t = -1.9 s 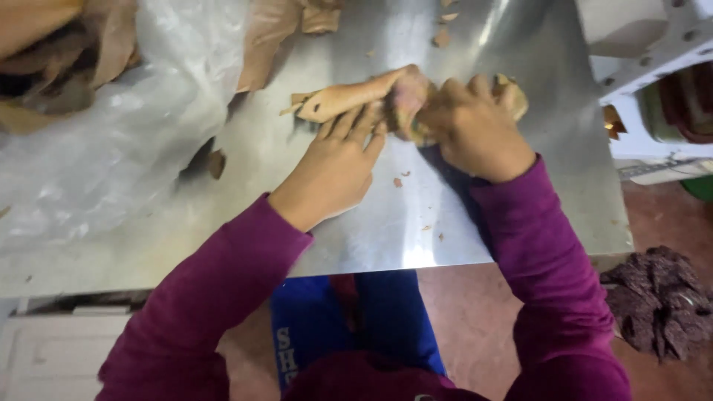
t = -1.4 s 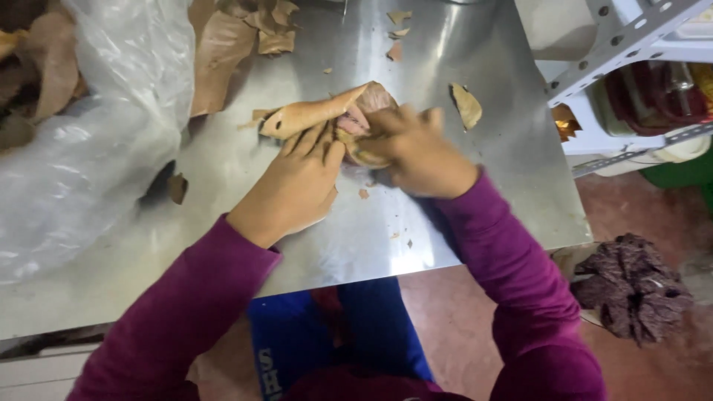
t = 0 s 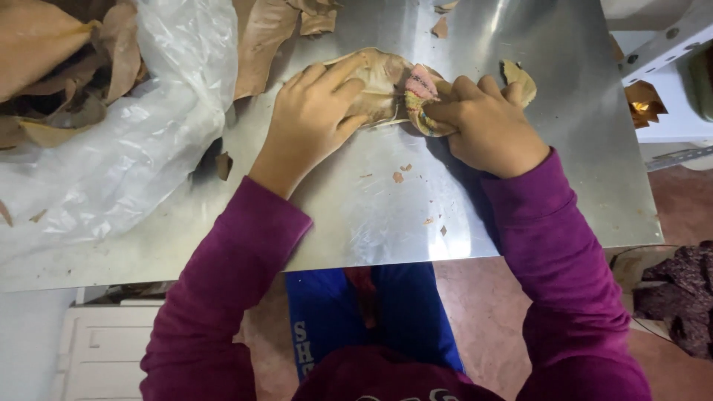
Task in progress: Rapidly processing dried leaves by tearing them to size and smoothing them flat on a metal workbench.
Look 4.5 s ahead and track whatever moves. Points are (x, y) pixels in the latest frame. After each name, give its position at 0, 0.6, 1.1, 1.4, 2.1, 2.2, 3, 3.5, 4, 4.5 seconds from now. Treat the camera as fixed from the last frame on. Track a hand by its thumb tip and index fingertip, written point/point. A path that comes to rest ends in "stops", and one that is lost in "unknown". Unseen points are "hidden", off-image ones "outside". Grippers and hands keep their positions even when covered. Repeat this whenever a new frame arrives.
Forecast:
curled olive-brown dried leaf: (373, 85) (370, 85) (368, 91) (354, 103) (356, 129) (357, 119) (351, 94) (345, 86) (356, 89) (355, 82)
pink and yellow striped cloth: (423, 100) (447, 58) (444, 60) (399, 134) (363, 112) (353, 114) (342, 100) (327, 92) (334, 94) (337, 94)
left hand: (362, 117)/(358, 91) (367, 118)/(359, 70) (348, 119)/(363, 113) (319, 93)/(341, 94) (356, 142)/(356, 68) (350, 140)/(353, 65) (344, 136)/(318, 32) (313, 66)/(327, 53) (327, 79)/(341, 70) (328, 79)/(340, 68)
right hand: (460, 125)/(427, 126) (471, 62)/(441, 53) (474, 49)/(435, 43) (396, 150)/(386, 151) (377, 127)/(375, 119) (367, 130)/(350, 116) (353, 116)/(358, 121) (328, 121)/(332, 118) (341, 113)/(347, 111) (342, 123)/(337, 113)

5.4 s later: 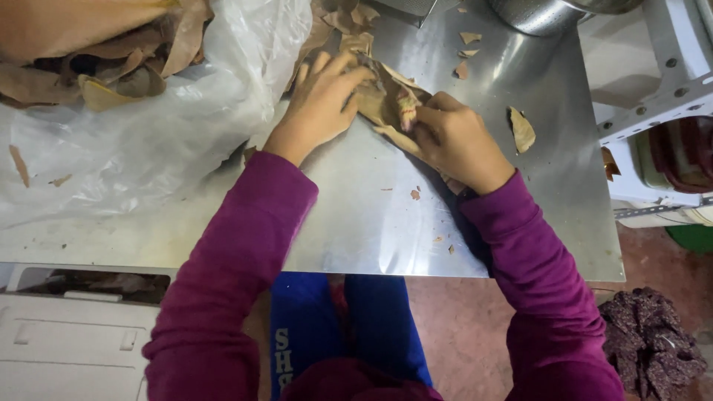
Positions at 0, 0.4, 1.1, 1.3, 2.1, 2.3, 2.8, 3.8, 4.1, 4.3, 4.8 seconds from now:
curled olive-brown dried leaf: (382, 102) (410, 99) (417, 97) (415, 99) (417, 102) (419, 102) (420, 99) (419, 107) (419, 105) (421, 103) (426, 105)
pink and yellow striped cloth: (408, 109) (441, 157) (414, 134) (424, 120) (429, 121) (429, 120) (428, 119) (428, 119) (429, 120) (425, 118) (435, 132)
left hand: (350, 98)/(371, 80) (447, 166)/(425, 120) (409, 156)/(395, 128) (406, 155)/(403, 118) (393, 126)/(399, 125) (399, 117)/(402, 123) (401, 119)/(402, 123) (365, 63)/(358, 66) (346, 79)/(342, 63) (358, 72)/(365, 55) (401, 120)/(406, 120)
right hand: (418, 129)/(413, 131) (424, 120)/(414, 112) (414, 156)/(412, 152) (431, 138)/(427, 136) (437, 132)/(428, 127) (438, 133)/(428, 126) (436, 132)/(428, 125) (434, 132)/(432, 133) (424, 127)/(429, 133) (421, 128)/(424, 129) (428, 133)/(427, 122)

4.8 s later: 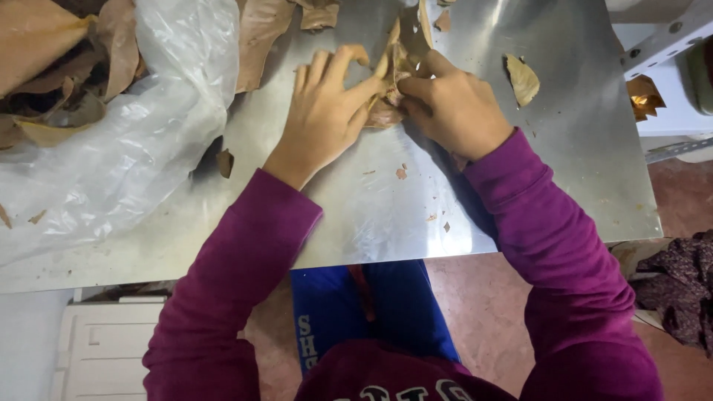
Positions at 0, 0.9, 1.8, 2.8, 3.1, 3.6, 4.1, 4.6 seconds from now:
curled olive-brown dried leaf: (396, 72) (390, 68) (402, 56) (394, 71) (392, 75) (391, 66) (410, 65) (408, 59)
pink and yellow striped cloth: (414, 100) (393, 102) (435, 56) (423, 59) (418, 58) (411, 61) (442, 40) (440, 57)
left hand: (368, 95)/(373, 95) (376, 131)/(365, 99) (366, 89)/(350, 79) (405, 109)/(390, 73) (405, 107)/(390, 67) (402, 111)/(392, 61) (389, 113)/(407, 83) (383, 111)/(415, 96)
right hand: (406, 103)/(404, 91) (399, 120)/(399, 121) (433, 83)/(435, 75) (421, 80)/(428, 81) (413, 85)/(411, 81) (417, 83)/(412, 85) (450, 55)/(451, 64) (436, 66)/(436, 67)

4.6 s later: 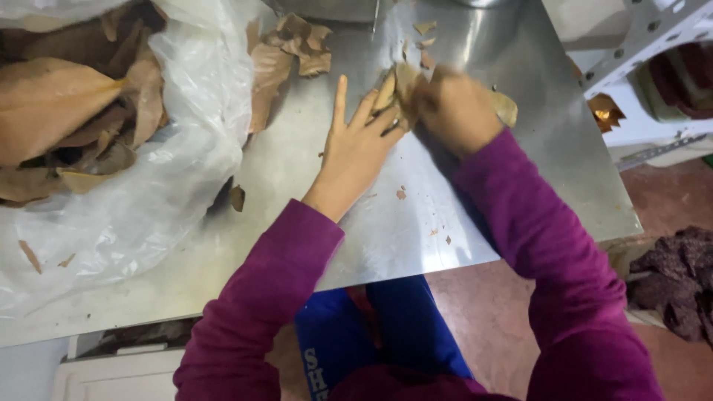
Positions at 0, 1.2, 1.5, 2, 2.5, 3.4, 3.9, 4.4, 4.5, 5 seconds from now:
curled olive-brown dried leaf: (396, 95) (400, 100) (401, 96) (413, 83) (422, 45) outside hidden hidden hidden outside
pink and yellow striped cloth: (423, 91) (426, 72) (431, 61) (437, 62) (427, 82) (434, 85) (426, 83) (417, 81) stops
left hand: (377, 141)/(405, 126) (386, 138)/(402, 125) (410, 157)/(394, 129) (355, 99)/(358, 94) (322, 73)/(311, 60) outside unknown
right hand: (420, 99)/(420, 99) (434, 85)/(427, 89) (439, 85)/(434, 79) (437, 84)/(442, 88) (420, 101)/(424, 93) (422, 111)/(422, 98) (416, 109)/(418, 87) (414, 106)/(416, 89) (418, 109)/(415, 85) (416, 116)/(412, 93)

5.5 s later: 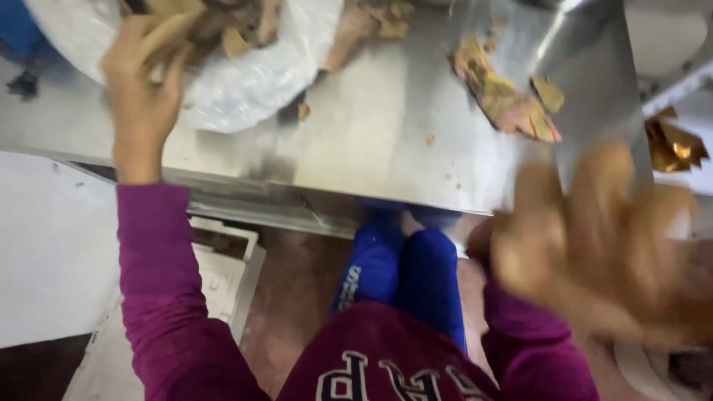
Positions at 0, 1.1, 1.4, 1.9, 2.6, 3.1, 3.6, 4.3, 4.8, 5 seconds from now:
broad orange-tan dried leaf: (173, 28) (425, 60) (439, 57) (426, 77) (404, 91) (402, 88) (412, 91) (409, 84) stops
left hand: (185, 43)/(182, 20) (428, 87)/(439, 27) (431, 62)/(438, 32) (420, 79)/(427, 53) (397, 85)/(376, 80) (407, 88)/(414, 76) (406, 113)/(415, 69) (403, 122)/(412, 73) (388, 128)/(401, 88) (392, 116)/(400, 90)
right hand: (689, 308)/(633, 269) (468, 29)/(469, 46) (464, 34)/(465, 36) (477, 37)/(486, 52) (441, 86)/(460, 95) (421, 89)/(425, 58) (415, 113)/(417, 70) (415, 131)/(410, 87) (418, 138)/(403, 88) (420, 136)/(402, 100)

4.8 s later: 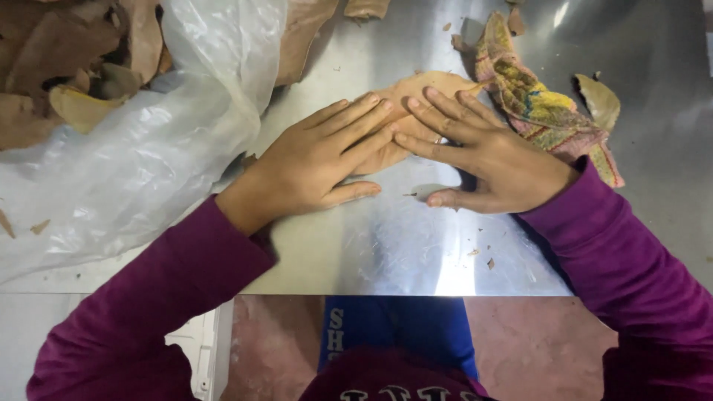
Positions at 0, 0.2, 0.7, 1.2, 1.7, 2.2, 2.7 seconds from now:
pink and yellow striped cloth: (540, 107) (540, 107) (540, 107) (540, 107) (499, 60) (571, 68) (540, 97)
broad orange-tan dried leaf: (401, 117) (399, 114) (401, 115) (406, 128) (413, 159) (423, 158) (417, 147)
left hand: (381, 189)/(394, 126) (385, 173)/(393, 128) (377, 152)/(398, 136) (389, 156)/(395, 155) (429, 182)/(417, 140) (420, 192)/(432, 125) (402, 179)/(437, 119)
right hand: (428, 205)/(400, 133) (429, 198)/(398, 147) (429, 195)/(402, 149) (414, 228)/(401, 161) (490, 108)/(518, 73) (667, 27)/(663, 38) (579, 119)/(556, 91)

